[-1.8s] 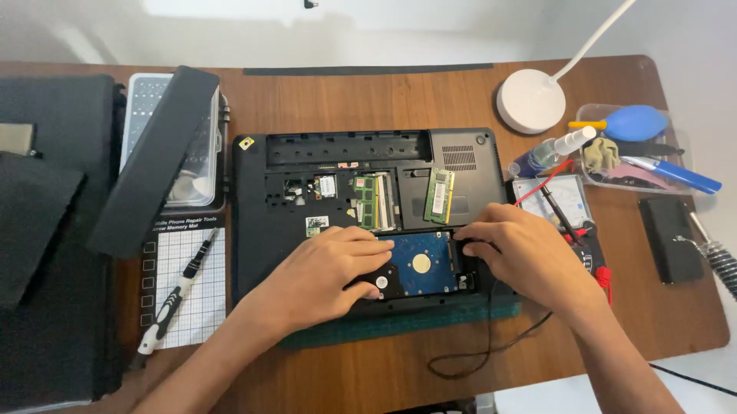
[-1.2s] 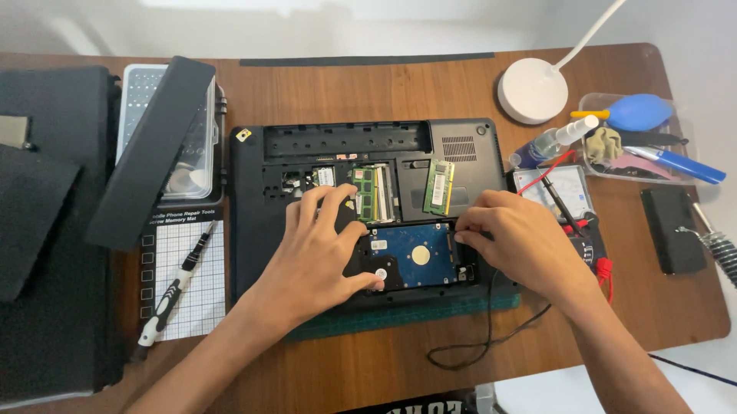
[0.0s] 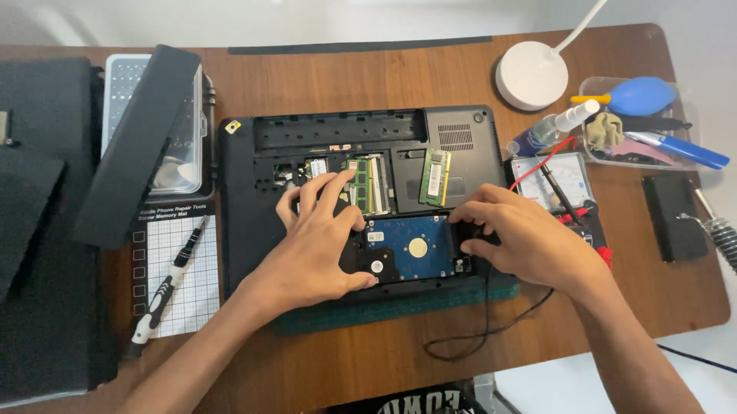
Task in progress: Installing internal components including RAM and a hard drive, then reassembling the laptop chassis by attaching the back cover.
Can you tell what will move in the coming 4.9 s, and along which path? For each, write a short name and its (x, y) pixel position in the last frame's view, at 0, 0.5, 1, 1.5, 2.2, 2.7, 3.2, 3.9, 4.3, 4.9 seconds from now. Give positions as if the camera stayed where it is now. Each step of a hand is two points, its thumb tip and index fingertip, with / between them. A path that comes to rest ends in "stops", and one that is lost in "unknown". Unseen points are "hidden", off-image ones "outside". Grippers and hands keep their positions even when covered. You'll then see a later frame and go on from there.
green RAM stick with white label: (434, 177) (434, 177) (434, 177) (434, 177) (411, 191) (364, 187) (363, 188) (354, 187) (373, 189) (377, 176)
left hand: (371, 283)/(355, 238) (376, 281)/(358, 240) (383, 285)/(357, 240) (388, 283)/(367, 232) (352, 193)/(352, 198) (362, 188)/(355, 163) (360, 186)/(344, 161) (341, 179)/(353, 165) (372, 174)/(386, 180) (346, 154)/(346, 151)
right hand: (464, 245)/(458, 221) (465, 261)/(458, 227) (468, 257)/(459, 227) (451, 244)/(447, 223) (416, 227)/(413, 163) (392, 216)/(386, 146) (390, 213)/(385, 158) (402, 170)/(387, 151) (391, 181)/(381, 162) (403, 177)/(393, 171)

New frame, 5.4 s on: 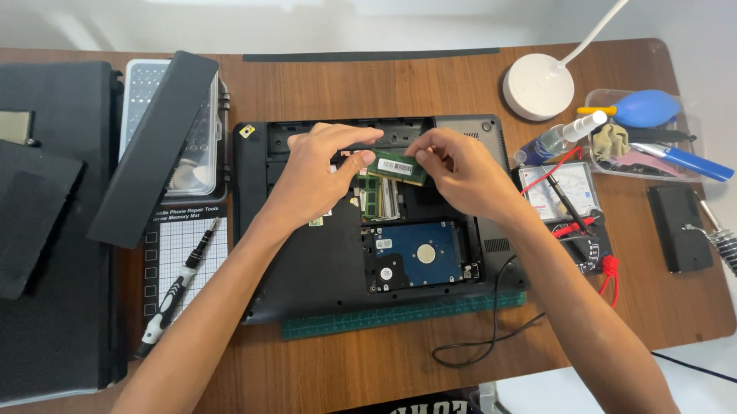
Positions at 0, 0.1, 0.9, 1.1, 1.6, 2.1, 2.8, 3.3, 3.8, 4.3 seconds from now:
green RAM stick with white label: (396, 168) (396, 165) (374, 186) (375, 188) (373, 188) (373, 179) (379, 183) stops
left hand: (373, 152)/(382, 137) (375, 150)/(387, 137) (367, 194)/(360, 165) (368, 206)/(360, 164) (363, 203)/(357, 164) (363, 185)/(361, 169) (368, 179)/(363, 185) (363, 167)/(367, 173) (362, 175)/(366, 186) (367, 168)/(368, 180)
right hand: (424, 154)/(411, 158) (425, 150)/(409, 155) (378, 163)/(369, 151) (379, 166)/(370, 156) (378, 164)/(369, 154) (381, 149)/(369, 145) (383, 149)/(367, 149) (386, 147)/(371, 146) (384, 156)/(369, 155) (392, 147)/(373, 150)

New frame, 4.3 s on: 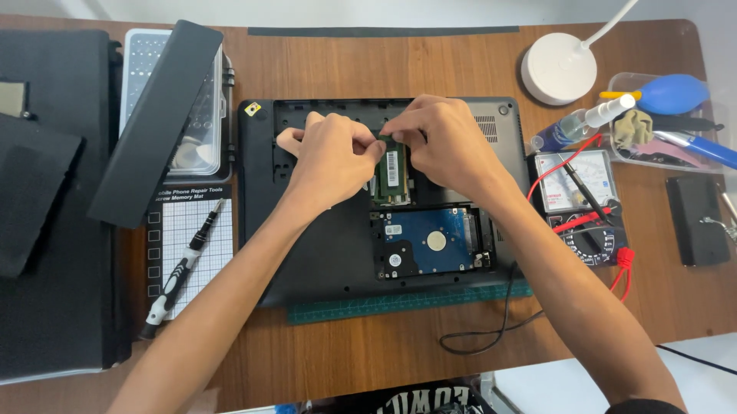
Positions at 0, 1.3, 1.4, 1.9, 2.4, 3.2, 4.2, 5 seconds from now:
left hand: (377, 149)/(378, 162) (369, 166)/(372, 174) (366, 162)/(369, 167) (374, 166)/(378, 159) (378, 164)/(380, 165) (378, 185)/(383, 178) (378, 195)/(370, 150) (382, 194)/(373, 165)
right hand: (404, 128)/(383, 130) (402, 163)/(399, 165) (404, 167)/(400, 165) (403, 170)/(398, 147) (398, 178)/(399, 167) (401, 187)/(401, 152) (404, 187)/(399, 153) (405, 186)/(404, 162)

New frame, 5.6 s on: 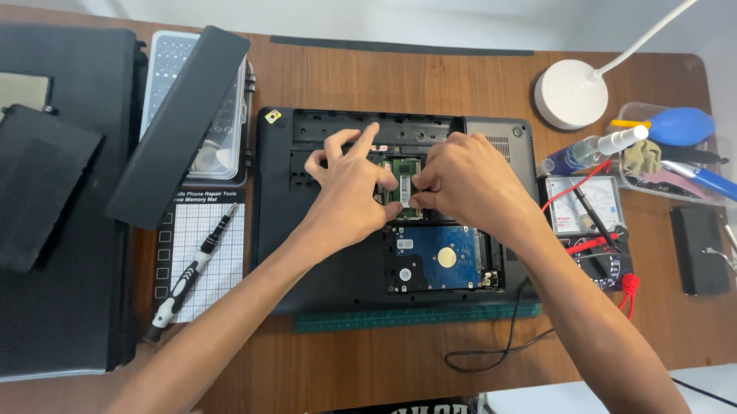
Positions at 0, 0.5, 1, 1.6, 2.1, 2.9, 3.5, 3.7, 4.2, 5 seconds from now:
left hand: (396, 208)/(392, 192) (399, 200)/(394, 191) (397, 193)/(388, 188) (397, 194)/(391, 166) (393, 210)/(388, 183) (389, 213)/(393, 210) (388, 211)/(392, 205) (388, 210)/(390, 211) (388, 201)/(396, 171) (396, 206)/(392, 173)
right hand: (413, 203)/(417, 194) (413, 195)/(413, 193) (419, 186)/(422, 172) (418, 191)/(414, 179) (423, 196)/(425, 172) (404, 218)/(417, 165) (404, 217)/(418, 166) (405, 217)/(416, 175) (419, 206)/(417, 173) (418, 209)/(419, 174)

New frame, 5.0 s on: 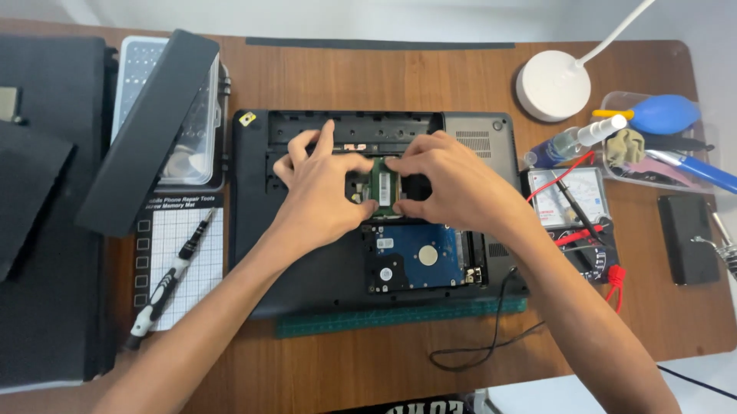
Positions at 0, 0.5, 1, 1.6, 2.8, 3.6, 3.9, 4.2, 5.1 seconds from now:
left hand: (375, 206)/(370, 172) (376, 204)/(368, 198) (380, 202)/(371, 164) (380, 204)/(377, 167) (368, 206)/(380, 204) (389, 219)/(379, 155) (387, 217)/(381, 160) (386, 221)/(383, 177) (381, 191)/(358, 145)
right hand: (396, 207)/(396, 172) (394, 210)/(395, 175) (395, 207)/(397, 160) (387, 218)/(400, 171) (409, 195)/(401, 159) (395, 210)/(396, 169) (394, 212)/(399, 166) (395, 210)/(398, 161) (395, 202)/(388, 173)

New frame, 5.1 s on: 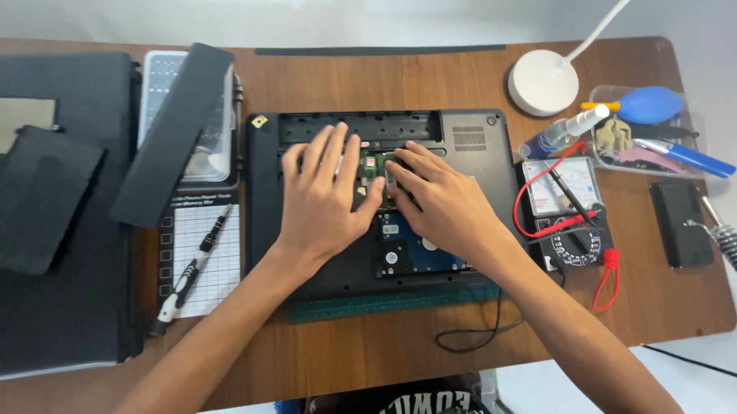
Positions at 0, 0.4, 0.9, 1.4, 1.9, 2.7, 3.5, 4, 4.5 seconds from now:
long black laptop battery: (173, 136) (173, 136) (173, 136) (173, 136) (169, 132) (269, 128) (352, 124) (354, 124) (307, 133)
left hand: (381, 180)/(359, 139) (343, 183)/(319, 157) (340, 186)/(317, 162) (229, 156)/(158, 110) (213, 163)/(158, 129) (273, 168)/(256, 142) (343, 155)/(348, 116) (344, 150)/(349, 117) (286, 175)/(289, 102)
right hand: (395, 191)/(387, 165) (385, 193)/(382, 167) (383, 175)/(374, 156) (218, 132)/(182, 107) (189, 128)/(155, 113) (306, 143)/(256, 105) (377, 155)/(373, 104) (377, 148)/(378, 102) (324, 163)/(309, 104)

